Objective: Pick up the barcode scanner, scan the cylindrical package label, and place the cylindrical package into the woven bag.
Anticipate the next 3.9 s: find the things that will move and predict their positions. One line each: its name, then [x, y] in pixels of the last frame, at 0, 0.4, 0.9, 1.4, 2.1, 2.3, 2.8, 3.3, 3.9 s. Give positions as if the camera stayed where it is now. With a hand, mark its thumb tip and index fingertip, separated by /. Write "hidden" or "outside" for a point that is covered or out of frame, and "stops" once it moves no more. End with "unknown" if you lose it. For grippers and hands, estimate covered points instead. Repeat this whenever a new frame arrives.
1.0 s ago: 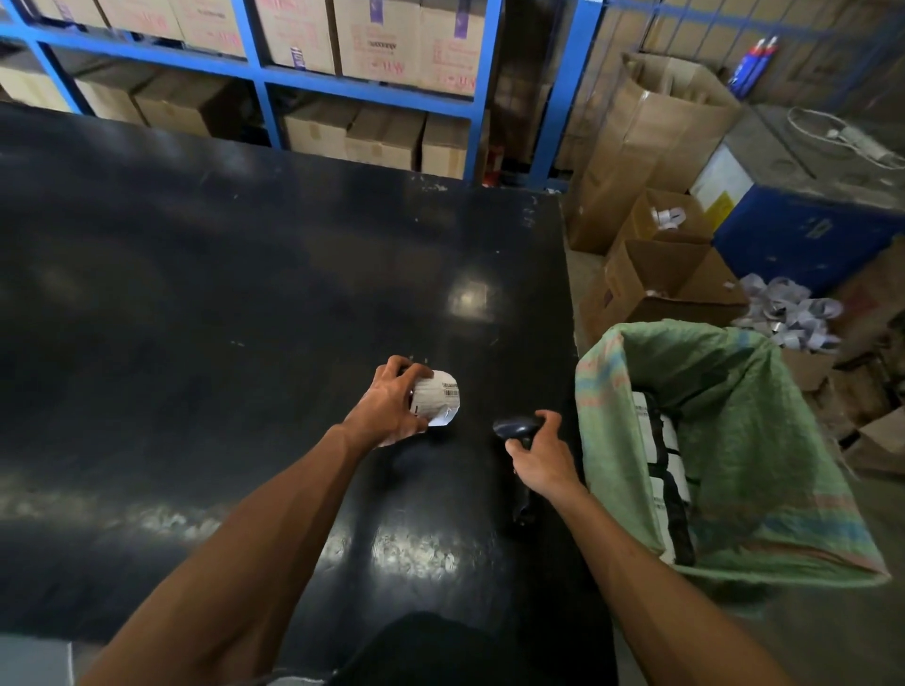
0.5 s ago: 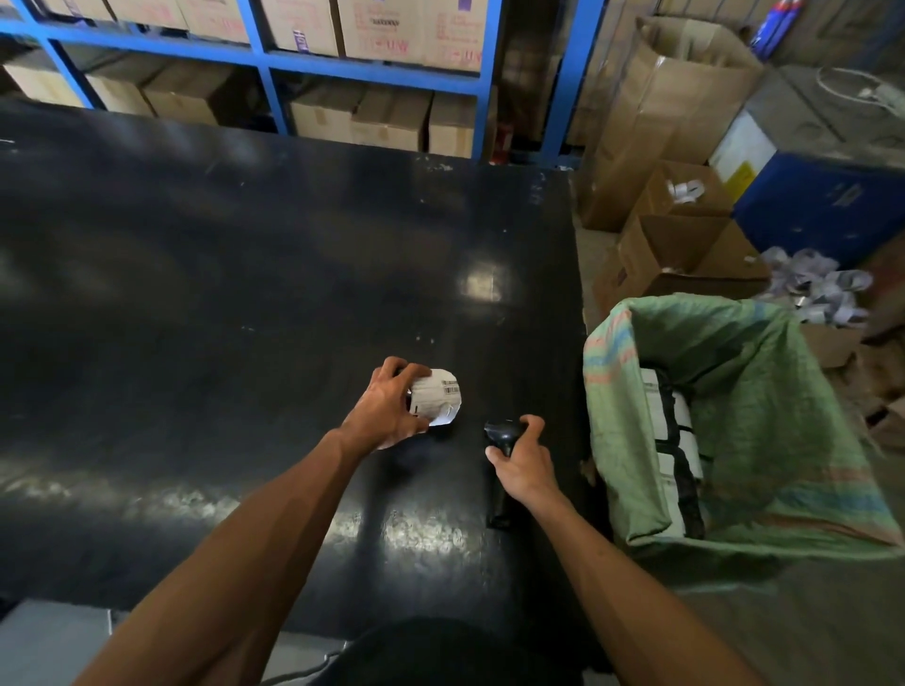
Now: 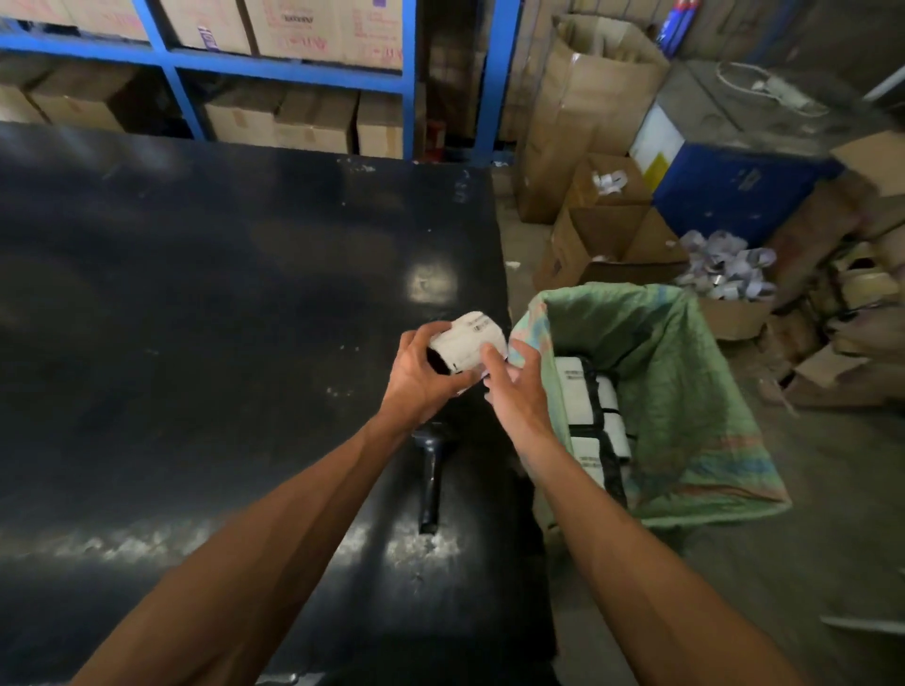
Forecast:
cylindrical package with white label: [465, 344] [637, 337] [647, 464] [625, 482] [633, 479] [633, 479] hidden hidden hidden
black handheld barcode scanner: [431, 467] [431, 467] [431, 467] [431, 467] [431, 467] [431, 467] [431, 467] [434, 459] [499, 435]
left hand: [478, 375]/[453, 329] [618, 388]/[589, 324] [578, 371]/[549, 325] [565, 371]/[547, 322] [581, 377]/[546, 322] [557, 366]/[521, 325] [383, 436]/[360, 408] [375, 459]/[349, 428] [377, 458]/[351, 429]
right hand: [484, 343]/[509, 340] [623, 333]/[656, 324] [627, 464]/[656, 451] [608, 480]/[634, 463] [611, 426]/[625, 424] [612, 373]/[624, 369] [436, 412]/[456, 393] [421, 467]/[450, 418] [491, 439]/[518, 398]

